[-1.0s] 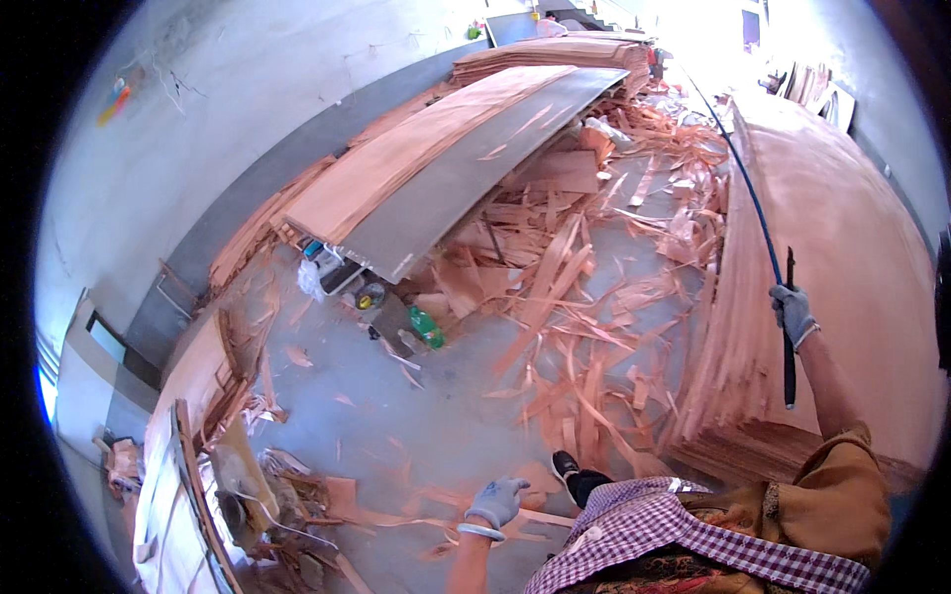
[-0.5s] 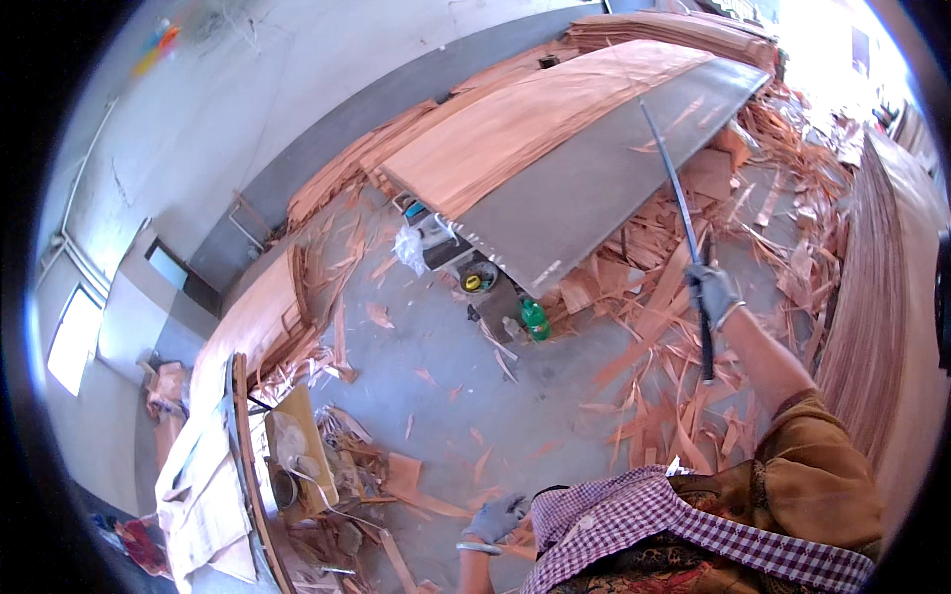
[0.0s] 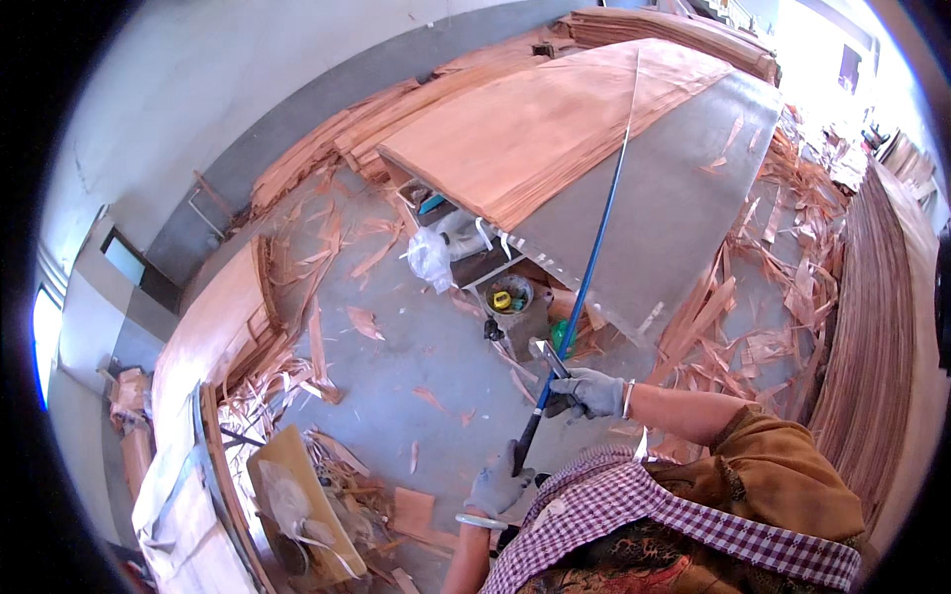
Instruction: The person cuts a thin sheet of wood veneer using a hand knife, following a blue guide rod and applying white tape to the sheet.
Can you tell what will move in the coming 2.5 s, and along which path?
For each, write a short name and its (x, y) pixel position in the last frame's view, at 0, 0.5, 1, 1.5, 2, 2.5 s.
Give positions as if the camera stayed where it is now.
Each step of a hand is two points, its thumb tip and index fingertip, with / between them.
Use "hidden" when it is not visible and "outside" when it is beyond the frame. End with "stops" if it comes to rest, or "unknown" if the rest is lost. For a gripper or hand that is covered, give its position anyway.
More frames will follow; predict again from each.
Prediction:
long blue guide rod: (588, 272) (476, 200) (481, 160) (491, 117) (490, 124) (514, 115)
small dark hand knife: (554, 362) (528, 198) (519, 197) (526, 212) (510, 204) (449, 121)
thin wood veneer sheet: (547, 122) (547, 122) (547, 122) (547, 122) (518, 125) (496, 97)
left hand: (532, 468)/(517, 445) (375, 332)/(375, 314) (393, 254)/(395, 253) (405, 215)/(403, 213) (402, 217)/(403, 216) (395, 232)/(398, 223)
right hand: (552, 385)/(548, 397) (513, 205)/(506, 207) (507, 205)/(515, 217) (510, 220)/(525, 227) (510, 209)/(516, 216) (442, 130)/(448, 132)

